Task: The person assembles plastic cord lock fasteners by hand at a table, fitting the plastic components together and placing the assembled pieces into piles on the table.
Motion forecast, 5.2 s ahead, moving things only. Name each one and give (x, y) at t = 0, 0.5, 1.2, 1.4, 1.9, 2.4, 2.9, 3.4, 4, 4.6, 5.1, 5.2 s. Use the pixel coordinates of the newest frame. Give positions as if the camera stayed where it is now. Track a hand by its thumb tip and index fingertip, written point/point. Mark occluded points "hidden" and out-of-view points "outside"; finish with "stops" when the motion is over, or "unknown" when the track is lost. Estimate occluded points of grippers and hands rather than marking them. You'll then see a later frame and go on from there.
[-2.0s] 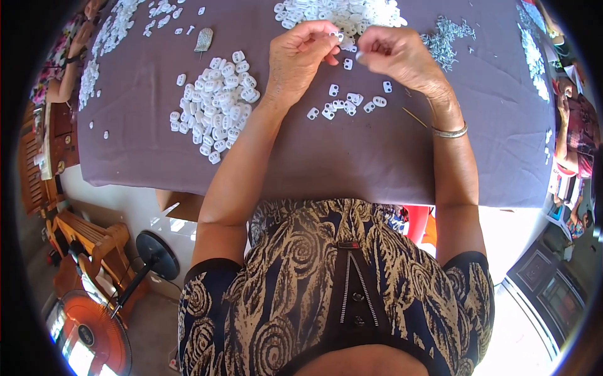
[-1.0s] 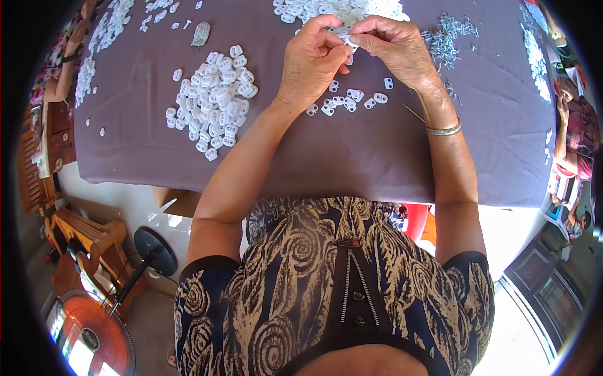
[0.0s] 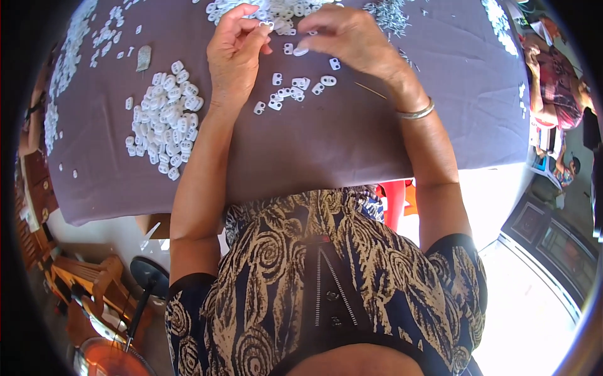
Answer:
white plastic cord lock plunger: (268, 26) (279, 29) (296, 34) (296, 35) (300, 35) (300, 37) (295, 40) (290, 33) (277, 25) (290, 33) stops
white oval cord lock housing: (301, 51) (304, 53) (304, 53) (304, 53) (304, 53) (304, 53) (304, 53) (304, 53) (302, 64) (296, 18) (294, 22) (294, 23)
left hand: (264, 28)/(256, 9) (279, 32)/(274, 12) (296, 38)/(287, 16) (295, 37)/(286, 17) (298, 39)/(290, 18) (300, 39)/(291, 18) (297, 40)/(286, 17) (287, 36)/(276, 17) (277, 28)/(264, 10) (289, 35)/(278, 16) stops
right hand: (312, 38)/(310, 33) (360, 58)/(364, 57) (310, 13)/(305, 12) (303, 20)/(298, 18) (299, 20)/(294, 24) (300, 21)/(296, 24) (291, 29)/(293, 29) (308, 15)/(312, 20) (308, 60)/(308, 56) (303, 13)/(297, 12) (302, 18)/(296, 16) (301, 18)/(296, 17)

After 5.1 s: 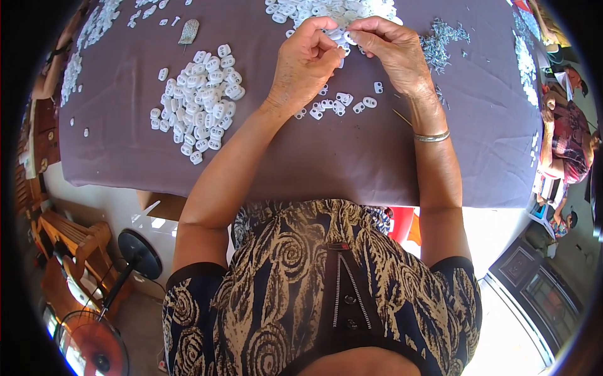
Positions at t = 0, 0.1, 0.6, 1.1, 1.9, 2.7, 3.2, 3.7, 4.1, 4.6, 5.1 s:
white oval cord lock housing: (350, 38) (350, 39) (348, 39) (343, 40) (347, 51) (348, 61) (346, 61) (287, 71) (224, 73) hidden hidden
white plastic cord lock plunger: (378, 87) (378, 87) (378, 87) (378, 87) (378, 87) (378, 87) (378, 87) (378, 87) (378, 87) (366, 74) (364, 66)
left hand: (343, 52)/(336, 29) (344, 52)/(337, 29) (343, 53)/(339, 27) (340, 50)/(334, 25) (343, 48)/(340, 27) (344, 54)/(347, 33) (342, 52)/(347, 27) (282, 62)/(282, 53) (231, 82)/(223, 62) (359, 69)/(359, 48) (360, 73)/(362, 57)
right hand: (356, 34)/(349, 31) (355, 35)/(349, 32) (353, 36)/(347, 32) (343, 48)/(342, 35) (343, 60)/(342, 42) (334, 71)/(353, 63) (330, 68)/(349, 61) (423, 41)/(426, 50) (393, 85)/(395, 81) (370, 74)/(375, 72) (369, 57)/(365, 61)

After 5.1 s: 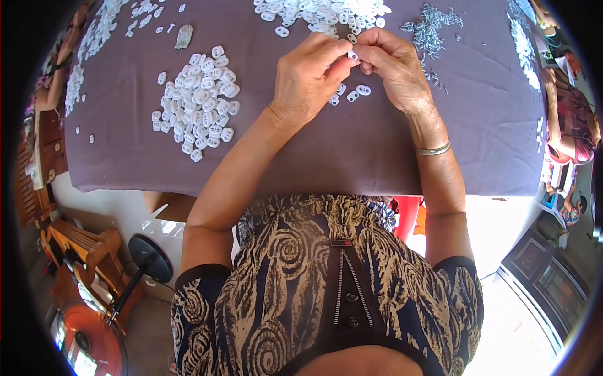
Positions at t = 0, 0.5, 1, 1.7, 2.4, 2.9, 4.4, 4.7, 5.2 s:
white plastic cord lock plunger: (352, 55) (350, 49) (352, 56) (342, 48) (332, 41) (336, 43) (277, 18) (280, 18) (282, 17)
left hand: (351, 63)/(350, 47) (346, 53)/(349, 51) (349, 59)/(354, 52) (341, 50)/(341, 43) (335, 43)/(321, 19) (337, 46)/(322, 20) (278, 17)/outside (283, 19)/(266, 2) (285, 20)/(269, 1)
right hand: (358, 46)/(355, 50) (358, 54)/(355, 55) (359, 61)/(356, 62) (394, 80)/(396, 77) (340, 27)/(334, 26) (341, 30)/(334, 29) (378, 13)/(379, 17) (342, 31)/(343, 25) (337, 38)/(340, 35)

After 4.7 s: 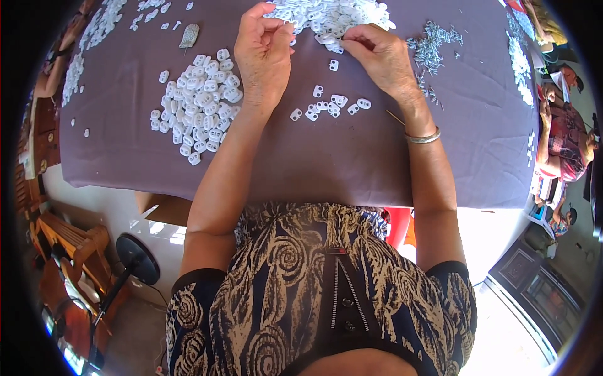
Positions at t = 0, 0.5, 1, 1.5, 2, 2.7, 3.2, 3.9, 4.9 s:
white plastic cord lock plunger: (289, 25) (293, 25) (310, 32) (339, 52) (339, 53) (329, 45) (332, 49) (340, 57) (338, 60)
white oval cord lock housing: hidden hidden (347, 43) (348, 40) (351, 40) (359, 64) (360, 55) (349, 44) (342, 52)
left hand: (291, 27)/(276, 8) (293, 28)/(279, 8) (311, 34)/(302, 14) (338, 54)/(332, 31) (337, 55)/(331, 32) (327, 49)/(322, 26) (333, 52)/(325, 29) (340, 59)/(332, 35) (339, 62)/(332, 37)
right hand: (346, 43)/(348, 37) (341, 49)/(345, 47) (356, 41)/(355, 33) (357, 39)/(347, 34) (361, 40)/(353, 33) (370, 54)/(368, 48) (361, 57)/(364, 55) (355, 40)/(351, 36) (345, 59)/(343, 50)

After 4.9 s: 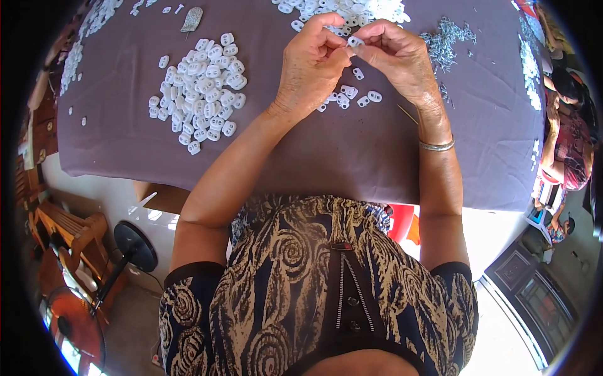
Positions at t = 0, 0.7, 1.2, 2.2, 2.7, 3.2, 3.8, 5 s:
white oval cord lock housing: (354, 41) (359, 44) (354, 52) (346, 50) (244, 56) hidden hidden hidden
white plastic cord lock plunger: (358, 73) (358, 73) (358, 73) (358, 73) (358, 73) (358, 73) (358, 73) (352, 49)
white oval cord lock housing: (374, 96) (374, 96) (374, 96) (373, 95) (372, 95) (377, 69) (380, 56) hidden
left hand: (351, 52)/(345, 26) (351, 40)/(347, 23) (351, 47)/(351, 30) (344, 35)/(352, 27) (237, 43)/(248, 30) (255, 40)/(257, 27) (321, 28)/(320, 18) (349, 52)/(353, 32)
right hand: (357, 49)/(355, 40) (355, 54)/(355, 34) (339, 65)/(353, 45) (344, 50)/(359, 45) (377, 93)/(381, 84) (379, 74)/(383, 66) (376, 58)/(378, 48) (357, 52)/(356, 52)

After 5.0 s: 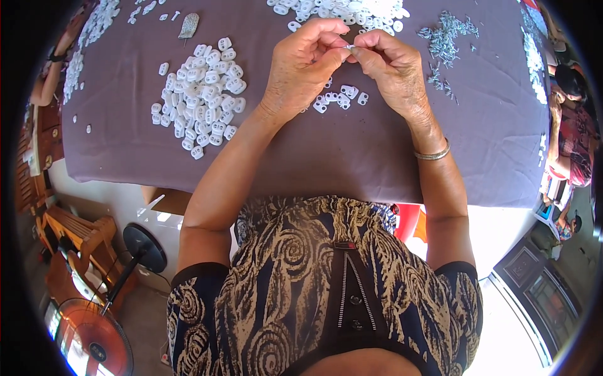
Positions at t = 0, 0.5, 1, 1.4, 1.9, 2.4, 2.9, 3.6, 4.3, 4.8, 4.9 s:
white plastic cord lock plunger: (349, 48) (362, 44) hidden hidden hidden hidden hidden hidden hidden hidden hidden
left hand: (345, 51)/(349, 31) (351, 47)/(352, 46) (339, 40)/(340, 37) (274, 6)/(289, 15) (301, 11)/(313, 46) (349, 54)/(337, 16) (341, 50)/(340, 19) (336, 50)/(338, 24) (344, 53)/(342, 26) stops
right hand: (355, 51)/(353, 50) (363, 49)/(368, 47) (374, 48)/(376, 49) (370, 36)/(370, 30) (352, 52)/(352, 46) (359, 40)/(353, 37) (356, 44)/(347, 43) (456, 74)/(456, 71) (412, 46)/(406, 45) (350, 35)/(344, 36) (350, 37)/(344, 37)

